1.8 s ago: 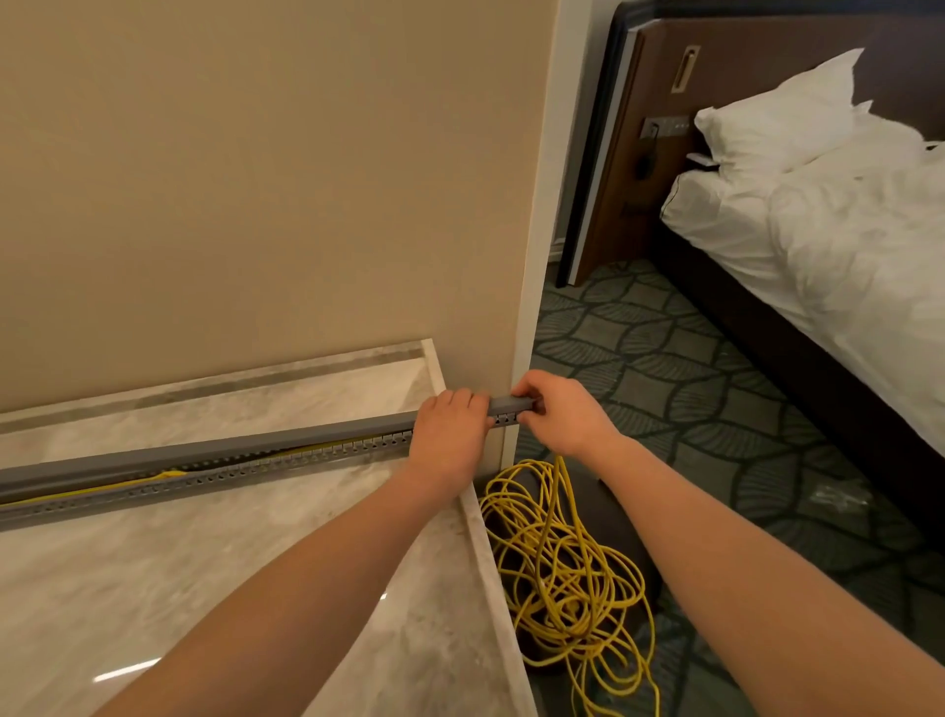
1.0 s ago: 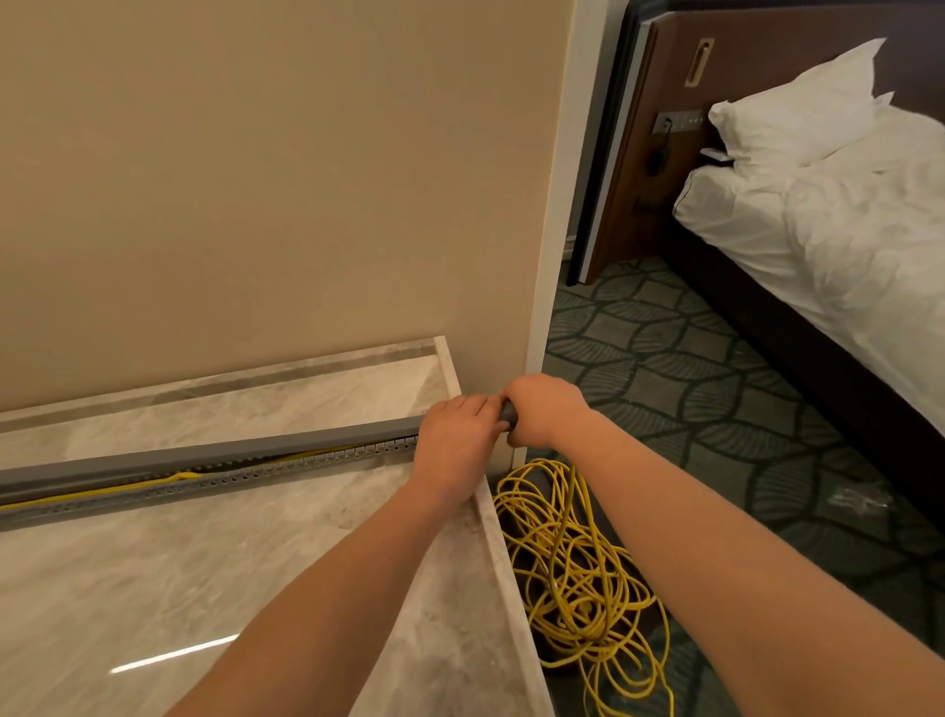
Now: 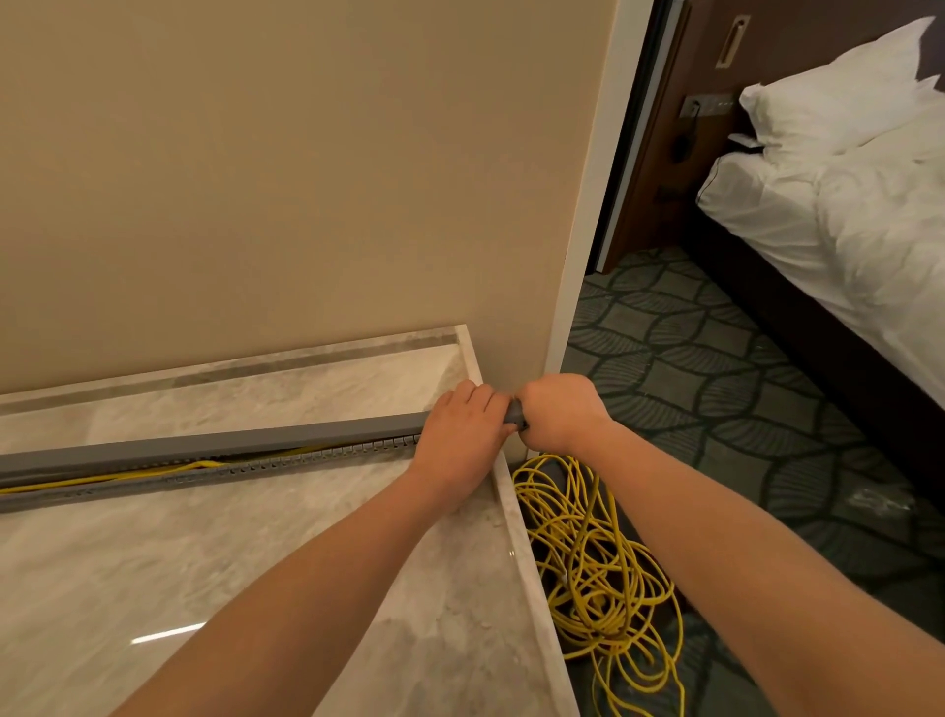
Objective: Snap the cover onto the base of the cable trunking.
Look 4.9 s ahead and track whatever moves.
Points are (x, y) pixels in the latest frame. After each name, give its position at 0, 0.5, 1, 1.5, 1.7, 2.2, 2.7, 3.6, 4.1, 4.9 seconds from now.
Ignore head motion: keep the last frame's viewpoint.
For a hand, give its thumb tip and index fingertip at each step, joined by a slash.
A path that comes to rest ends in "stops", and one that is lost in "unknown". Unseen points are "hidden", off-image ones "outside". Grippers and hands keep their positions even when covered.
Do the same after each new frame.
grey trunking cover strip: (244, 441) (249, 436) (188, 452) (113, 463) (75, 467) outside outside outside outside outside
grey slotted trunking base: (244, 470) (248, 465) (192, 483) (114, 496) (73, 503) outside outside outside stops
left hand: (514, 422)/(503, 399) (508, 431)/(496, 411) (483, 429)/(485, 394) (301, 456)/(292, 399) (212, 470)/(196, 412) outside outside outside outside outside
right hand: (523, 421)/(531, 418) (522, 419)/(528, 418) (509, 436)/(505, 390) (337, 459)/(332, 403) (249, 468)/(246, 413) outside/(3, 452) outside outside outside outside

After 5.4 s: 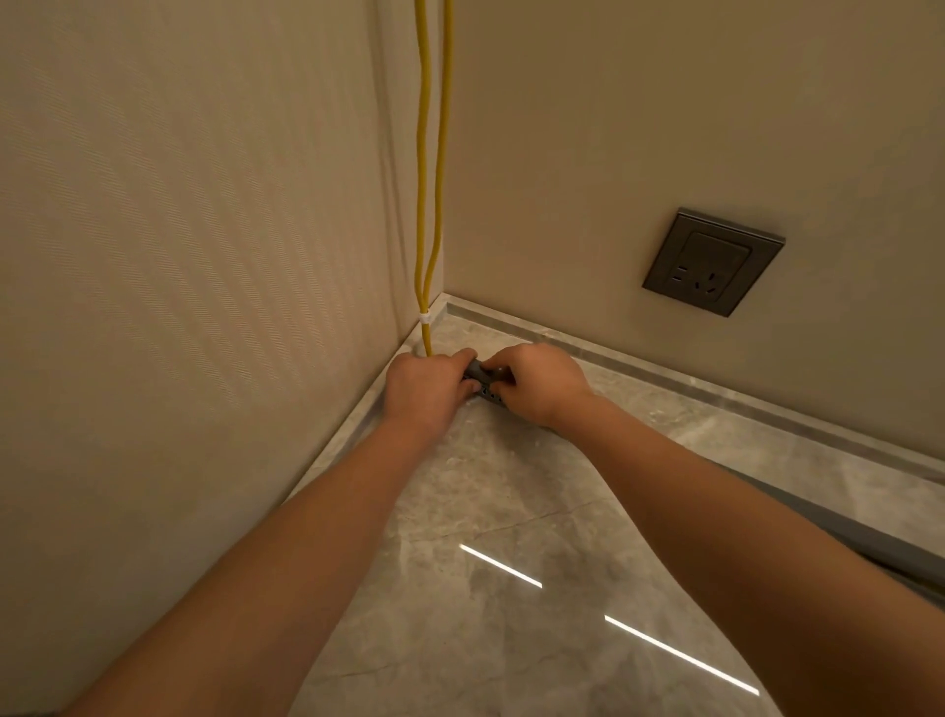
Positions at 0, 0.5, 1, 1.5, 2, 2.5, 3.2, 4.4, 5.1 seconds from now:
grey trunking cover strip: (842, 528) (811, 517) (830, 525) (851, 532) (790, 510) (800, 511) (793, 520) (801, 540) (748, 517)
grey slotted trunking base: (904, 579) (862, 568) (881, 573) (538, 418) (782, 534) (799, 536) (786, 541) (793, 560) (739, 532)
left hand: (479, 370)/(472, 344) (466, 372)/(475, 344) (452, 398)/(454, 380) (471, 361)/(476, 357) (475, 369)/(478, 370) (470, 375)/(476, 365) (477, 366)/(480, 369) (468, 405)/(473, 380) (474, 409)/(479, 377)
right hand: (492, 376)/(479, 360) (501, 382)/(484, 363) (497, 386)/(492, 364) (489, 404)/(497, 379) (481, 387)/(500, 376) (480, 383)/(488, 365) (481, 397)/(499, 387) (476, 381)/(494, 403) (497, 360)/(501, 387)

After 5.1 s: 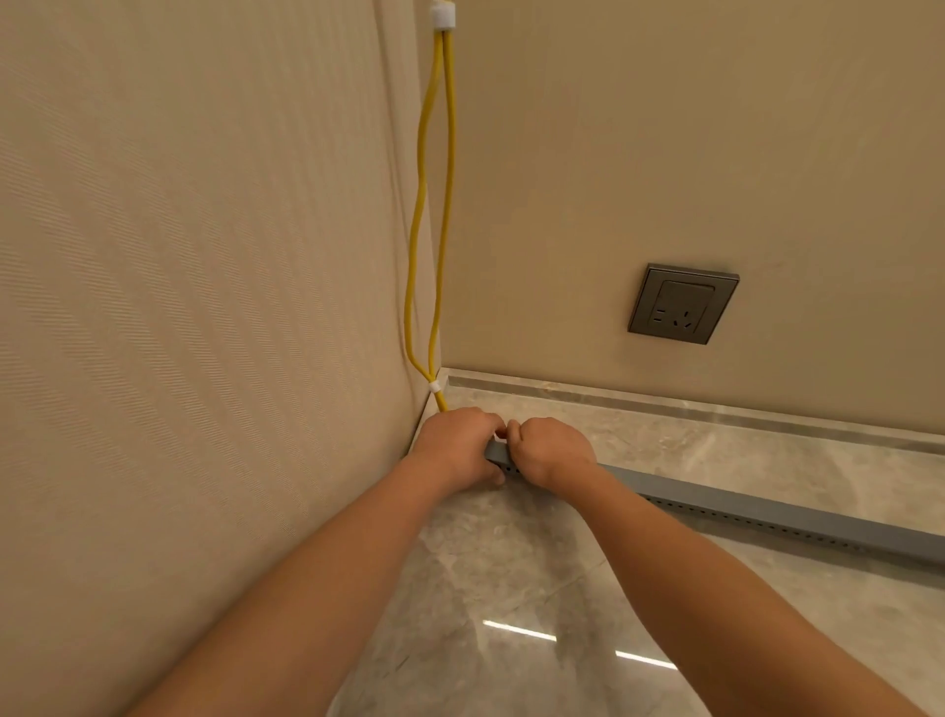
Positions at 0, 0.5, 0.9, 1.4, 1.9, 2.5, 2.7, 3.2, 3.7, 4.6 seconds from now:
grey trunking cover strip: (783, 516) (780, 514) (811, 525) (824, 531) (899, 551) (933, 555) outside outside (926, 499) (868, 470)
grey slotted trunking base: (780, 532) (777, 530) (811, 542) (823, 550) (897, 570) (934, 575) outside outside (927, 520) (868, 491)
left hand: (507, 472)/(503, 440) (505, 468)/(491, 443) (505, 473)/(491, 451) (501, 465)/(495, 450) (604, 496)/(603, 472) (887, 560)/(872, 533) outside/(936, 550) outside (900, 504)/(879, 483) (829, 478)/(816, 452)
right hand: (516, 420)/(522, 445) (519, 426)/(527, 455) (519, 428)/(536, 464) (537, 457)/(519, 465) (672, 487)/(647, 465) outside outside outside outside outside/(927, 479)

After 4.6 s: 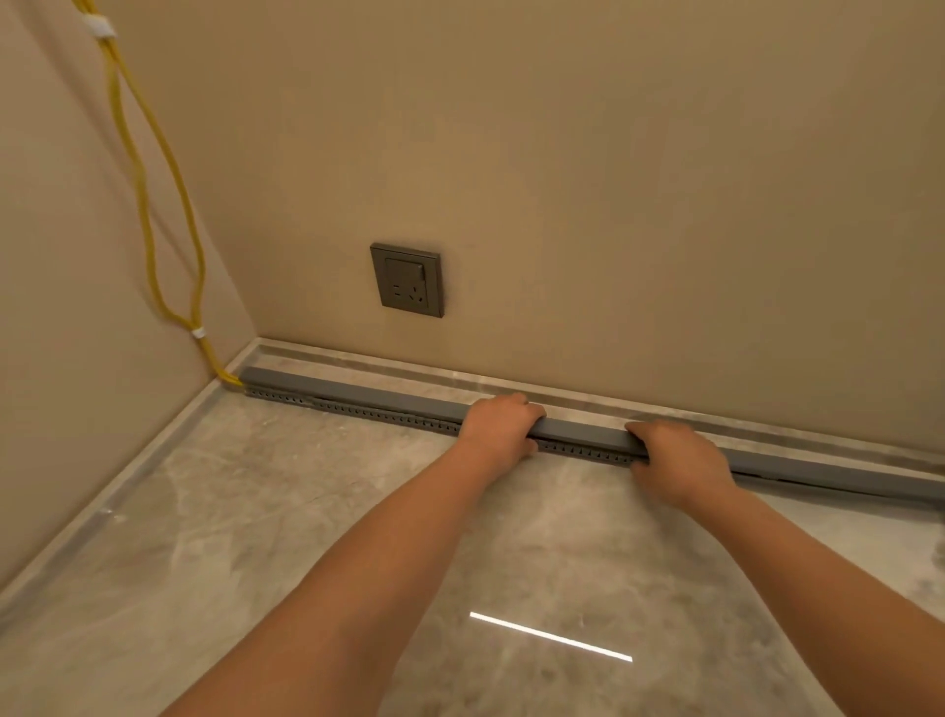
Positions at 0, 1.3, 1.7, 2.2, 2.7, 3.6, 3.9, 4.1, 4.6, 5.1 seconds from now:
grey trunking cover strip: (576, 433) (436, 405) (440, 403) (451, 411) (452, 412) (453, 416) (452, 415) (453, 416) (460, 417) (513, 429)
grey slotted trunking base: (573, 451) (430, 421) (434, 422) (445, 428) (446, 429) (449, 432) (449, 432) (450, 432) (456, 434) (511, 447)
left hand: (537, 438)/(539, 416) (254, 394)/(253, 337) (246, 395)/(244, 339) (259, 389)/(269, 363) (259, 389)/(273, 375) (263, 401)/(272, 379) (253, 389)/(268, 360) (254, 400)/(267, 374) (251, 399)/(264, 376) (327, 415)/(344, 376)
right hand: (638, 455)/(628, 443) (272, 377)/(265, 373) (271, 375)/(262, 371) (268, 380)/(260, 370) (267, 386)/(266, 376) (278, 411)/(269, 390) (283, 413)/(274, 391) (284, 416)/(273, 393) (274, 396)/(260, 384) (377, 415)/(372, 388)

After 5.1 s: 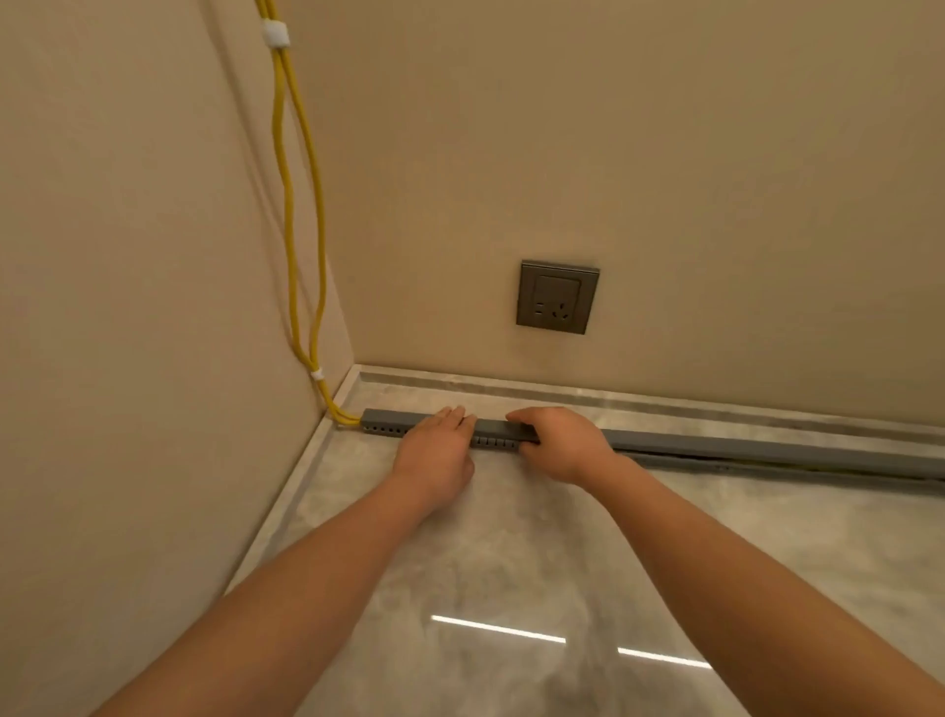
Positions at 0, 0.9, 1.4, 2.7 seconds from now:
grey trunking cover strip: (687, 445) (749, 448) (724, 418) (805, 422)
grey slotted trunking base: (687, 464) (751, 467) (724, 437) (804, 443)
left hand: (468, 444)/(475, 400) (704, 452)/(693, 413) (676, 440)/(669, 396) (801, 434)/(769, 397)
right hand: (525, 440)/(505, 412) (864, 463)/(830, 462) (815, 424)/(792, 423) (869, 465)/(843, 441)

